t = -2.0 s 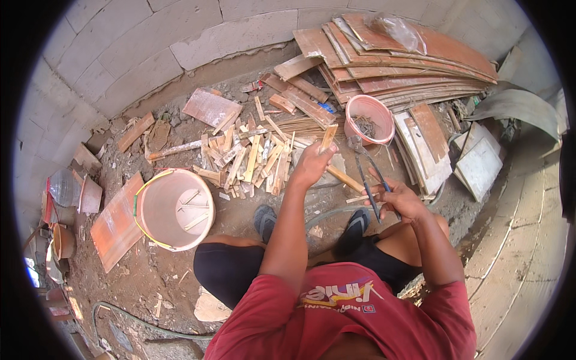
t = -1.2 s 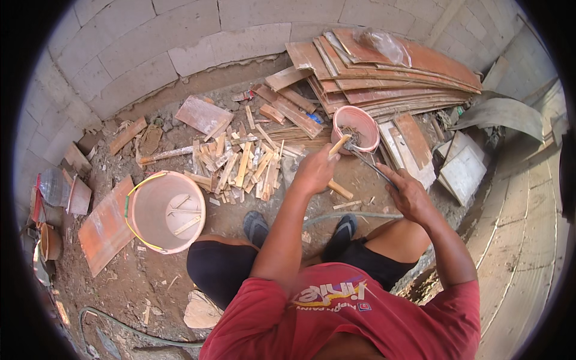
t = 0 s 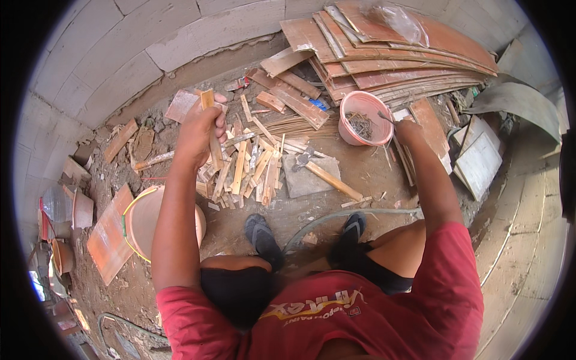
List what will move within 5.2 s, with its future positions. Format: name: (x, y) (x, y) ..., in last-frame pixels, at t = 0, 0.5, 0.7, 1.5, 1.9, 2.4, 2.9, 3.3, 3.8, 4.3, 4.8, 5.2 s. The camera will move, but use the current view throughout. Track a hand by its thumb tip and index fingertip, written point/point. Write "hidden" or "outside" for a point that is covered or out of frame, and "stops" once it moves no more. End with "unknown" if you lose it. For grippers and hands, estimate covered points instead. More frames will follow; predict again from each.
metal pincers with blue handles: (389, 121) (321, 186) (306, 187) (297, 183) (359, 143) (386, 111) (318, 173) (305, 220) (307, 221) (308, 227) (300, 227) (298, 210)
tan wooden strip: (212, 129) (240, 129) (248, 130) (246, 117) (215, 147) (238, 134) (240, 149) stops
whitish flat wooden strip: (182, 222) (182, 222) (182, 222) (182, 222) (182, 222) (182, 222) (182, 222) (182, 222) (182, 222) (197, 216) (165, 217) (186, 190)
left hand: (219, 107)/(221, 102) (240, 103)/(243, 97) (250, 105)/(253, 101) (243, 69)/(247, 77) (203, 107)/(206, 112) (229, 123)/(220, 116) (277, 335)/(306, 336) outside (173, 318)/(186, 323) (184, 211)/(188, 218) (165, 212)/(169, 211) (186, 190)/(188, 186)
right hand: (401, 131)/(401, 129) (333, 199)/(315, 178) (326, 211)/(307, 190) (308, 210)/(312, 219) (359, 160)/(358, 165) (396, 123)/(397, 124) (330, 186)/(334, 183) (321, 229)/(321, 220) (322, 231)/(324, 221) (320, 235)/(324, 230) (306, 234)/(310, 235) (305, 224)/(296, 208)

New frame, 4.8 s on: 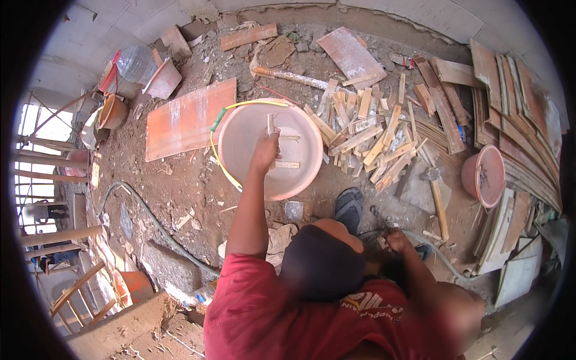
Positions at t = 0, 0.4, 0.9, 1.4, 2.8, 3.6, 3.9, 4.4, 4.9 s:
metal pincers with blue handles: (382, 225) (413, 220) (460, 239) (458, 234) (428, 155) (391, 144) (398, 136) (370, 137) (387, 148)
whitish flat wooden strip: (271, 137) (348, 136) (444, 203) (441, 204) hidden hidden hidden (348, 113) (346, 122)
left hand: (276, 133)/(280, 134) (360, 140)/(353, 134) (453, 218)/(436, 224) (451, 220)/(429, 226) (395, 141)/(387, 134) (361, 119)/(359, 117) (375, 106)/(373, 104) (353, 105)/(342, 111) (353, 129)/(338, 132)
right hand: (383, 236)/(384, 238) (410, 235)/(409, 215) (452, 254)/(465, 220) (455, 250)/(465, 221) (420, 167)/(431, 173) (386, 147)/(391, 143) (396, 140)/(399, 140) (369, 154)/(375, 165) (405, 166)/(407, 168)

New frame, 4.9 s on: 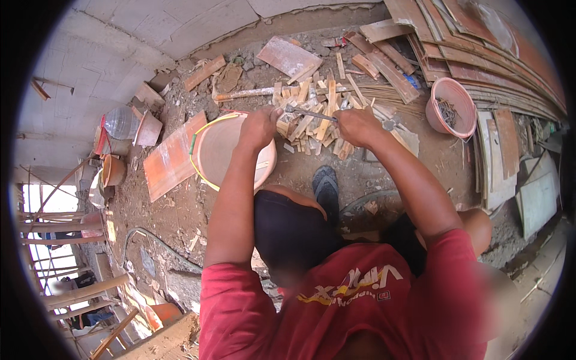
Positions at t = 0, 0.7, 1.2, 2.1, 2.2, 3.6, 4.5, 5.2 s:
metal pincers with blue handles: (313, 114) (364, 170) (369, 188) (369, 188) (369, 188) (367, 194) (366, 191) (392, 133)
whitish flat wooden strip: (276, 108) (256, 130) (344, 159) (399, 196) (402, 199) (337, 114) (339, 107) (355, 114)
left hand: (280, 111)/(274, 118) (262, 117)/(263, 120) (337, 151)/(341, 153) (307, 156)/(305, 155) (312, 157)/(310, 157) (334, 122)/(328, 126) (337, 115)/(335, 120) (353, 123)/(348, 128)
right hand: (339, 124)/(346, 125) (372, 184)/(377, 182) (354, 170)/(353, 173) (417, 203)/(417, 203) (420, 204)/(421, 203) (365, 199)/(372, 191) (360, 193)/(363, 192) (404, 169)/(397, 130)

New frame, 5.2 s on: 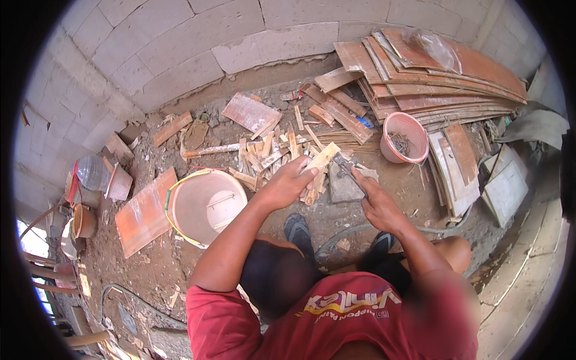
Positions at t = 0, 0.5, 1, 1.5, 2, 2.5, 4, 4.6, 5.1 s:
metal pincers with blue handles: (351, 173) (349, 172) (349, 170) (350, 171) (345, 169) (346, 169) (374, 188) (422, 142) (394, 142)
whitish flat wooden strip: (318, 162) (318, 164) (318, 163) (319, 163) (313, 168) (312, 167) (324, 175) (271, 147) hidden
left hand: (316, 170)/(313, 175) (317, 172)/(311, 178) (318, 171)/(312, 179) (318, 167)/(312, 177) (311, 162)/(313, 177) (312, 161)/(309, 178) (320, 181)/(306, 184) (274, 154)/(271, 145) (199, 198)/(199, 201)
right hand: (366, 201)/(355, 169) (366, 196)/(356, 169) (366, 194)/(357, 170) (353, 187)/(363, 182) (339, 180)/(353, 179) (350, 179)/(352, 171) (380, 202)/(396, 211) (432, 156)/(434, 158) (402, 155)/(403, 147)

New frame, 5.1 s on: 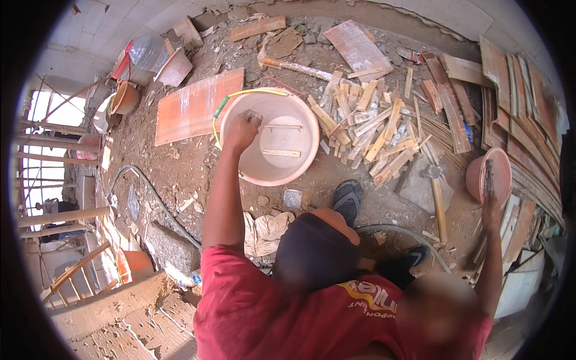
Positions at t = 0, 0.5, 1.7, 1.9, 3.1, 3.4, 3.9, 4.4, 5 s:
metal pincers with blue handles: (489, 180) (388, 252) (434, 225) (415, 241) (409, 242) (409, 243) (408, 241) (417, 182) (409, 160)
pale wooden strip with nails: (284, 126) (290, 127) (374, 148) (378, 148) (402, 181) (404, 182) (405, 181) (417, 133) (400, 123)
left hand: (263, 119)/(262, 121) (284, 129)/(284, 125) (386, 150)/(398, 156) (393, 148)/(404, 146) (417, 189)/(419, 178) (418, 189)/(420, 175) (419, 193)/(422, 176) (431, 138)/(425, 125) (409, 109)/(397, 98)
right hand: (486, 197)/(490, 189) (392, 261)/(395, 258) (433, 246)/(426, 223) (415, 265)/(412, 245) (425, 266)/(418, 234) (429, 263)/(421, 234) (426, 258)/(427, 240) (420, 199)/(433, 198) (421, 179)/(425, 178)

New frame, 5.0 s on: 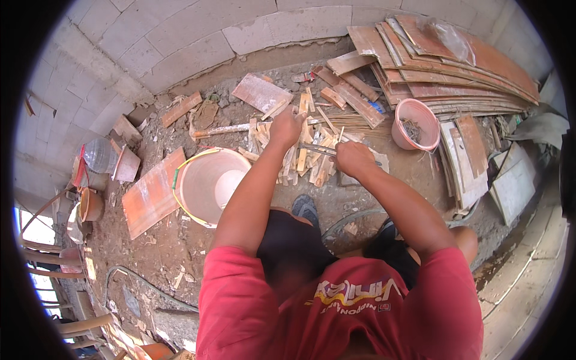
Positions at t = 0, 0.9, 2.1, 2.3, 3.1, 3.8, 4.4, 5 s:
metal pincers with blue handles: (320, 150) (352, 155) (347, 162) (346, 162) (368, 162) (361, 158) (345, 166) (357, 168)
pale wooden strip with nails: (302, 130) (336, 120) (323, 130) (317, 131) (304, 131) (316, 138) (318, 133) (249, 120)
left hand: (299, 116)/(289, 114) (329, 147)/(321, 145) (329, 129)/(318, 121) (320, 129)/(309, 117) (309, 134)/(312, 125) (322, 132)/(323, 135) (336, 117)/(332, 130) (234, 91)/(243, 100)
right hand: (336, 157)/(341, 156) (354, 167)/(363, 162) (365, 167)/(369, 164) (365, 166)/(368, 161) (384, 173)/(379, 153) (386, 159)/(384, 150) (357, 177)/(370, 180) (353, 176)/(356, 183)

